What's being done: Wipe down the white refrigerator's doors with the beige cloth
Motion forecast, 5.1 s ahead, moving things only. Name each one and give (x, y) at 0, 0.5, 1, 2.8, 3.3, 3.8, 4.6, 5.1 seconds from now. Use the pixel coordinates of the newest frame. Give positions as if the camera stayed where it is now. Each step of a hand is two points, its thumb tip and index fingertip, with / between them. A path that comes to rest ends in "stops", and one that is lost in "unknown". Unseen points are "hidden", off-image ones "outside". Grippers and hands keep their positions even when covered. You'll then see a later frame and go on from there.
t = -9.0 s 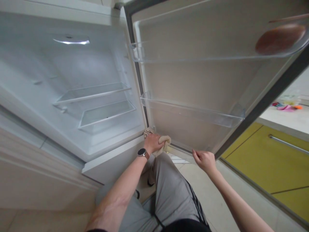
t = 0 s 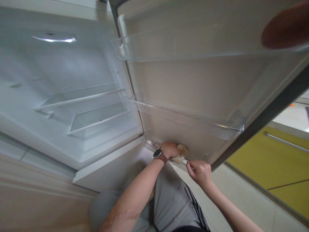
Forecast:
beige patterned cloth: hidden hidden (162, 144) hidden hidden (128, 156) (166, 163) (156, 161)
refrigerator door with clear shelves: (198, 81) (198, 80) (197, 80) (196, 77) stops

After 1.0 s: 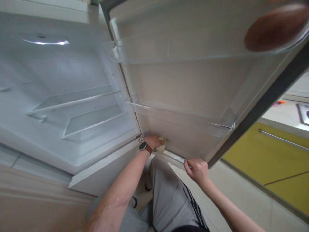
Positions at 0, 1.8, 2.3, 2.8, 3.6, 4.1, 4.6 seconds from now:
beige patterned cloth: (160, 144) hidden hidden (126, 158) (164, 164) (154, 162) (142, 160)

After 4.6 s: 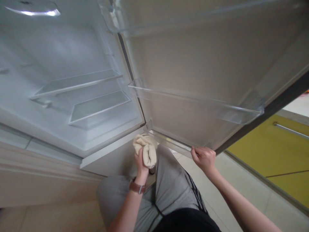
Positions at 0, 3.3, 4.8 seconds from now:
beige patterned cloth: (146, 148) hidden (163, 133)
refrigerator door with clear shelves: (200, 58) (195, 56) (193, 57)
right hand: (192, 147)/(198, 158) (199, 142)/(203, 153) (195, 146)/(199, 155)

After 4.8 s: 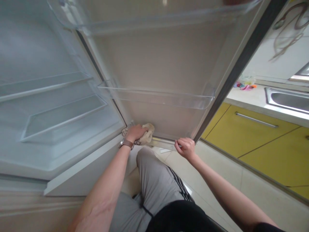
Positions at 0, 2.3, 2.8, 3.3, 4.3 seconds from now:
beige patterned cloth: (146, 134) (161, 139) (176, 146) hidden (174, 143)
left hand: (146, 131)/(146, 131) (160, 137)/(156, 136) (180, 147)/(175, 146) unknown
right hand: (176, 141)/(180, 148) (190, 128)/(217, 116) (190, 128)/(217, 117) (191, 127)/(216, 115) (191, 127)/(218, 114)

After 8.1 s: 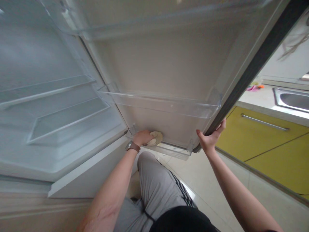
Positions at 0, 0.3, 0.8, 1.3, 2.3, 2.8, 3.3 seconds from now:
beige patterned cloth: (154, 138) (155, 138) (153, 136) (136, 167) hidden (139, 155) (154, 139)
left hand: (153, 136)/(150, 138) (153, 136)/(150, 138) (147, 137)/(150, 138) (129, 162)/(137, 156) unknown

